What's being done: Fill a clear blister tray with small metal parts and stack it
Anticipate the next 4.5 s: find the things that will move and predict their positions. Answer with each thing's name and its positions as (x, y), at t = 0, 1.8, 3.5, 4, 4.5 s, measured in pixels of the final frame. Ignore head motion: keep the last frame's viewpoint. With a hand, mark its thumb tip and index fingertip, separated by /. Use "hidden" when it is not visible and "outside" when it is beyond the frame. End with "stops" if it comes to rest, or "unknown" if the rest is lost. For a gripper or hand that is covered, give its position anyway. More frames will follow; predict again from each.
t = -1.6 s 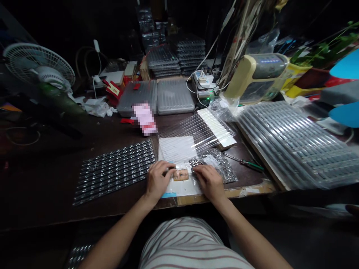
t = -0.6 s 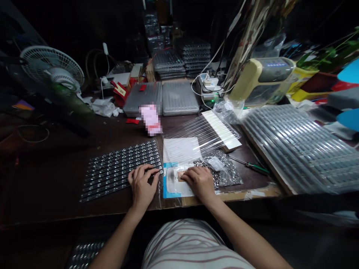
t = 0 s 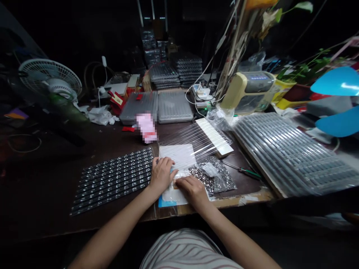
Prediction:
empty clear blister tray: (192, 142) (209, 140) (286, 148) (290, 149) hidden
left hand: (177, 169)/(176, 164) (175, 175)/(176, 174) unknown
right hand: (180, 184)/(175, 181) (286, 138)/(257, 137) (337, 158)/(357, 172) (347, 156)/outside unknown

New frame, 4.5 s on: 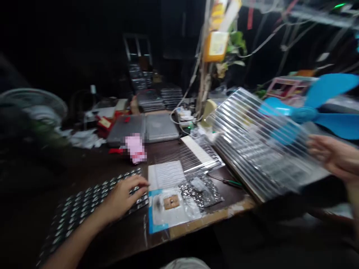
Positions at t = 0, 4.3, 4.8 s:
clear blister tray filled with assembled metal parts: (90, 209) (253, 161) (262, 162)

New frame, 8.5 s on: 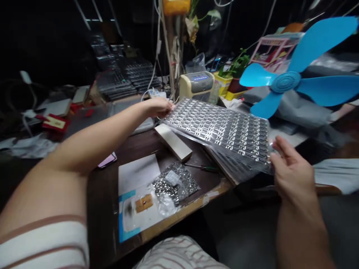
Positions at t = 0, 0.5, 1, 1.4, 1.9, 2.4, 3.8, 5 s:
blister tray of shiny metal parts: (219, 131) (158, 155) (149, 152) (150, 152) (150, 153) (154, 153) (149, 155) (149, 155)
left hand: (167, 112)/(168, 113) (121, 170)/(117, 169) (126, 171)/(126, 171) (125, 176)/(128, 173) (128, 183)/(128, 183) unknown
right hand: (265, 151)/(275, 136) (195, 145)/(191, 131) (181, 136)/(175, 125) (180, 135)/(174, 126) (180, 137)/(175, 128) (179, 136)/(174, 128) (163, 191)/(163, 189) (149, 195)/(146, 194)

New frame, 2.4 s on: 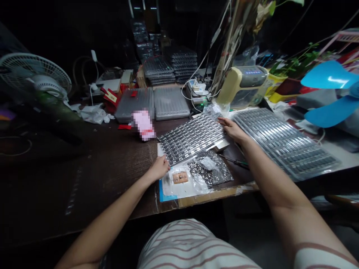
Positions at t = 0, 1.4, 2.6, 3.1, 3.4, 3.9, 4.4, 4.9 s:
right hand: (221, 127)/(217, 119) (204, 172)/(203, 172) (193, 171)/(190, 171) (194, 172)/(191, 171) (193, 173)/(190, 172) (179, 177)/(177, 174) (198, 173)/(196, 169) (201, 171)/(197, 168)

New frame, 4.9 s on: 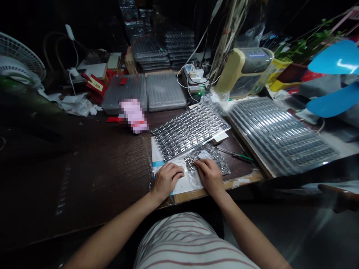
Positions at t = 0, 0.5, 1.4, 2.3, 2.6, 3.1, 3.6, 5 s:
left hand: (183, 173)/(185, 171) (158, 152)/(160, 150) (168, 152)/(167, 153) (172, 172)/(174, 169) (176, 173)/(177, 171) (175, 172)/(177, 171) (169, 168)/(171, 167) (144, 146)/(146, 145)
right hand: (198, 165)/(194, 162) (191, 169)/(188, 168) (181, 171)/(178, 166) (198, 165)/(195, 163) (198, 164)/(195, 163) (185, 171)/(185, 170) (178, 171)/(175, 167) (183, 172)/(181, 172)

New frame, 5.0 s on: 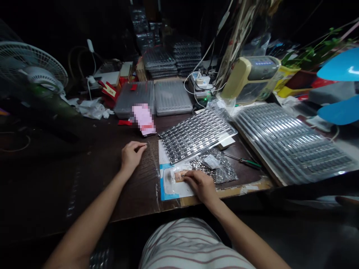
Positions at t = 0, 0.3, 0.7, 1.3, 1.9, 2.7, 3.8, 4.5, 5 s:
left hand: (152, 148)/(154, 148) (130, 147)/(131, 147) (159, 134)/(161, 134) (163, 131)/(163, 131) (164, 137)/(168, 134) (182, 176)/(184, 174) (176, 169)/(178, 167) (189, 176)/(191, 175) (162, 154)/(165, 154)
right hand: (189, 176)/(187, 175) (182, 175)/(180, 175) (189, 175)/(186, 169) (205, 169)/(203, 168) (205, 170)/(204, 168) (208, 172)/(203, 168) (200, 171)/(197, 165) (207, 169)/(201, 165) (196, 174)/(193, 172)

